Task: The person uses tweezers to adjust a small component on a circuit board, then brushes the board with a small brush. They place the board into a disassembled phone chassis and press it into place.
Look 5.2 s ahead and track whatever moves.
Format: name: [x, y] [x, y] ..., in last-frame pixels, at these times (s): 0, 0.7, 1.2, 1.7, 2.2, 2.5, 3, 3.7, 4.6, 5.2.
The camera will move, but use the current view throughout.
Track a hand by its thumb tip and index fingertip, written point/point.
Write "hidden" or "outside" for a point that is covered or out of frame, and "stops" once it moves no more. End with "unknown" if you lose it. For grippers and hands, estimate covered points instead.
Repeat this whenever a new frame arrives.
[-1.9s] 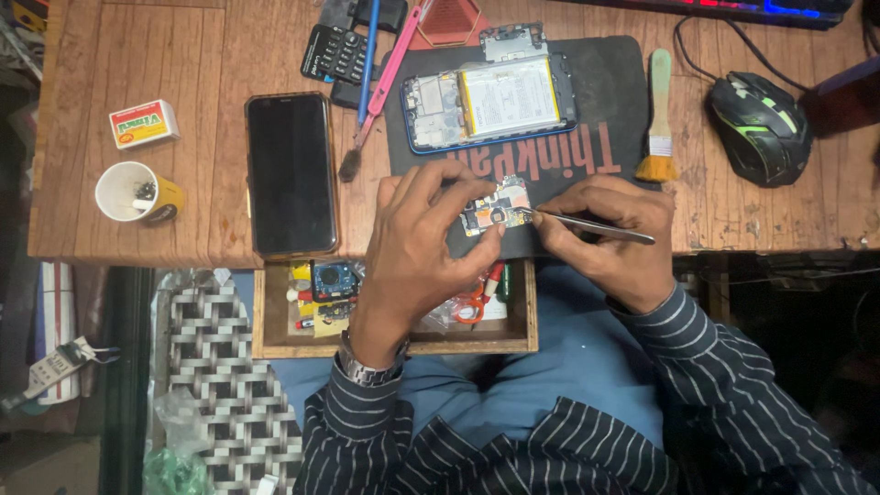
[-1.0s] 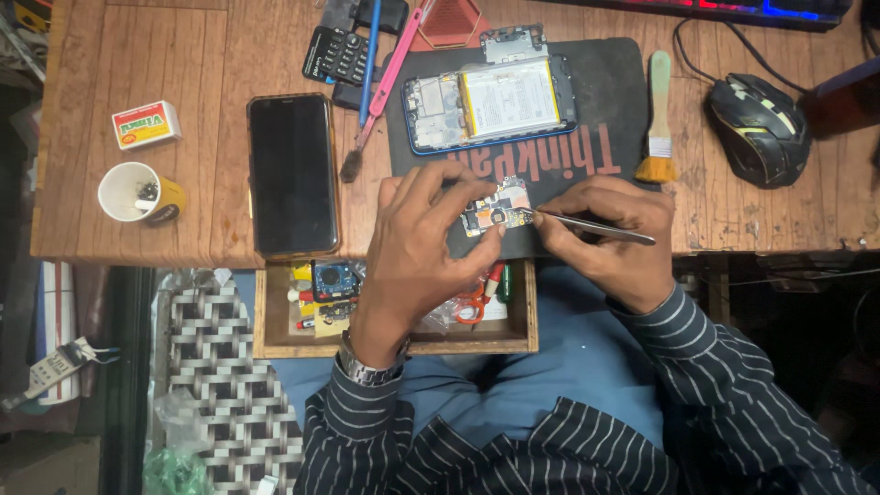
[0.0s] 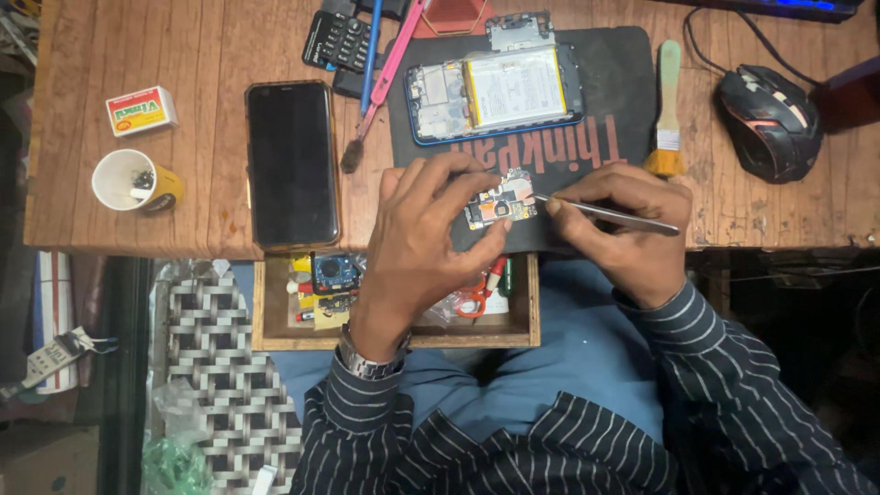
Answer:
small phone circuit board: [500, 202] [503, 199] [497, 220] [518, 261] [554, 285] [568, 327] [584, 342] [643, 307] [636, 278] [656, 278]
metal tweezers: [608, 214] [601, 217] [597, 236] [618, 276] [656, 301] [671, 342] [689, 355] [727, 328] [714, 305] [731, 308]
left hand: [501, 227]/[492, 183] [506, 223]/[496, 176] [499, 243]/[489, 199] [516, 281]/[506, 236] [554, 307]/[545, 263] [569, 352]/[560, 305] [584, 365]/[574, 317] [633, 333]/[634, 290] [630, 301]/[629, 261] [647, 299]/[649, 258]
right hand: [555, 201]/[562, 196] [552, 207]/[560, 200] [547, 227]/[555, 220] [566, 263]/[573, 256] [601, 286]/[607, 281] [615, 329]/[622, 321] [632, 342]/[638, 333] [673, 319]/[682, 308] [667, 293]/[678, 283] [683, 297]/[694, 284]

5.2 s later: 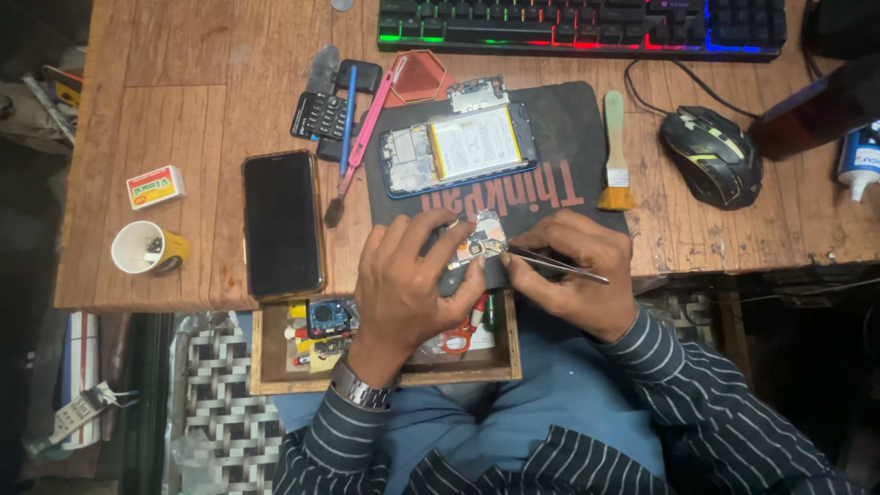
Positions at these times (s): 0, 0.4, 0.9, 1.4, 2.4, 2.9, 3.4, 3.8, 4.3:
small phone circuit board: [478, 241] [481, 251] [475, 256] [454, 245] [430, 242] [428, 239] [427, 242] [412, 249] [409, 247]
metal tweezers: [550, 263] [552, 273] [547, 279] [527, 267] [505, 264] [503, 262] [503, 263] [502, 257] [492, 257]
left hand: [475, 260]/[468, 223] [479, 269]/[472, 235] [472, 276]/[465, 240] [454, 265]/[443, 228] [429, 262]/[419, 227] [427, 259]/[417, 224] [428, 261]/[415, 225] [422, 263]/[401, 226] [417, 263]/[397, 224]
right hand: [510, 257]/[519, 245] [512, 268]/[520, 254] [507, 272]/[515, 260] [488, 260]/[496, 248] [464, 258]/[472, 244] [460, 255]/[470, 242] [463, 254]/[473, 241] [465, 245]/[470, 238] [454, 248]/[461, 242]

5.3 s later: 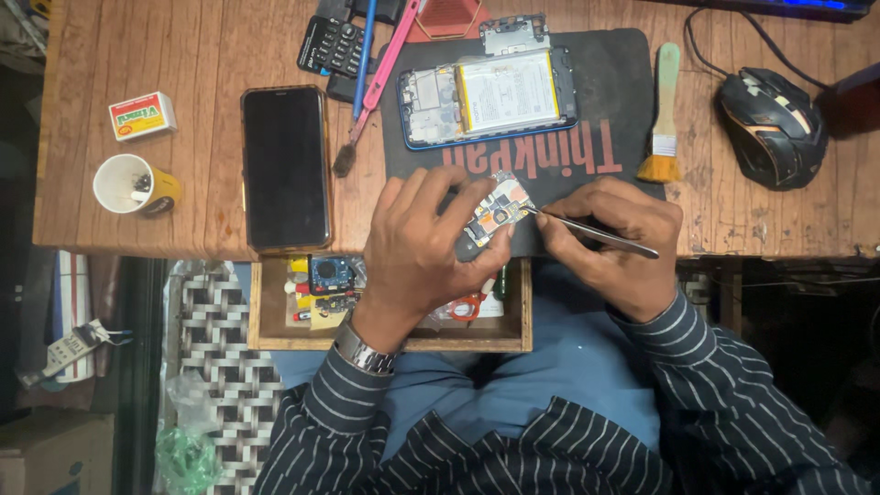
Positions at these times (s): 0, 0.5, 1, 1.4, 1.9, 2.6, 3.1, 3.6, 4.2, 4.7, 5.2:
small phone circuit board: [498, 210] [496, 207] [497, 201] [497, 199] [499, 190] [503, 185] [505, 179] stops
metal tweezers: [593, 231] [589, 228] [592, 222] [589, 220] [591, 212] [596, 209] [599, 203] stops
left hand: [505, 230]/[487, 182] [503, 226]/[486, 179] [503, 221]/[487, 173] [503, 218]/[487, 171] [506, 211]/[488, 163] [508, 206]/[492, 157] [511, 200]/[494, 150] stops
right hand: [548, 216]/[555, 209] [545, 213]/[552, 204] [547, 208]/[553, 200] [544, 207]/[550, 200] [546, 199]/[553, 192] [550, 195]/[557, 186] [550, 190]/[557, 180] stops

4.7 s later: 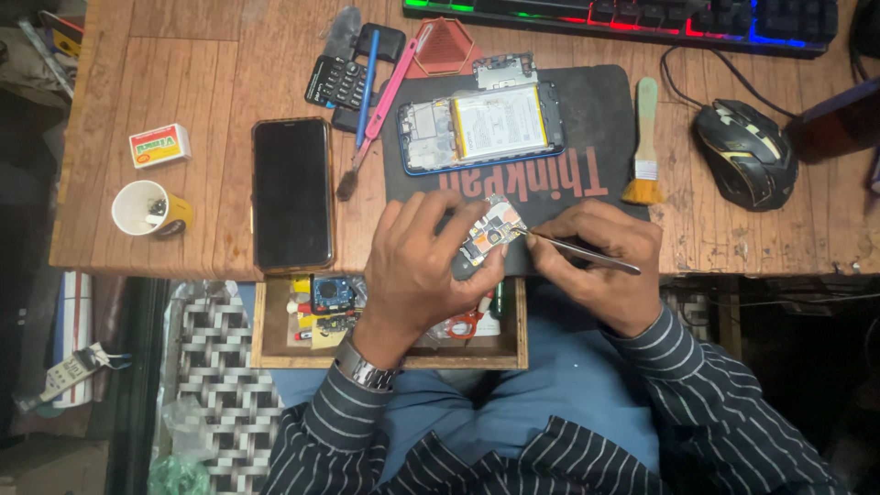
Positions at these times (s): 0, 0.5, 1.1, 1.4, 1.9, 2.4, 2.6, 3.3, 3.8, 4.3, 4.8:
small phone circuit board: [494, 231] [491, 231] [487, 232] [479, 236] [478, 237] stops
metal tweezers: [579, 252] [578, 250] [578, 249] [570, 251] [564, 255] [563, 256] [562, 255] [559, 253] stops
left hand: [499, 249]/[482, 205] [497, 248]/[480, 205] [493, 251]/[477, 208] [486, 254]/[469, 212] [485, 255]/[469, 212] [484, 255]/[467, 212] [484, 255]/[468, 211] [483, 256]/[467, 211] [483, 253]/[464, 210] [481, 259]/[465, 216] [480, 259]/[463, 217]
right hand: [535, 238]/[542, 229] [536, 237]/[540, 229] [536, 235]/[542, 228] [528, 237]/[535, 230] [520, 244]/[524, 235] [521, 245]/[525, 237] [519, 244]/[523, 236] stops

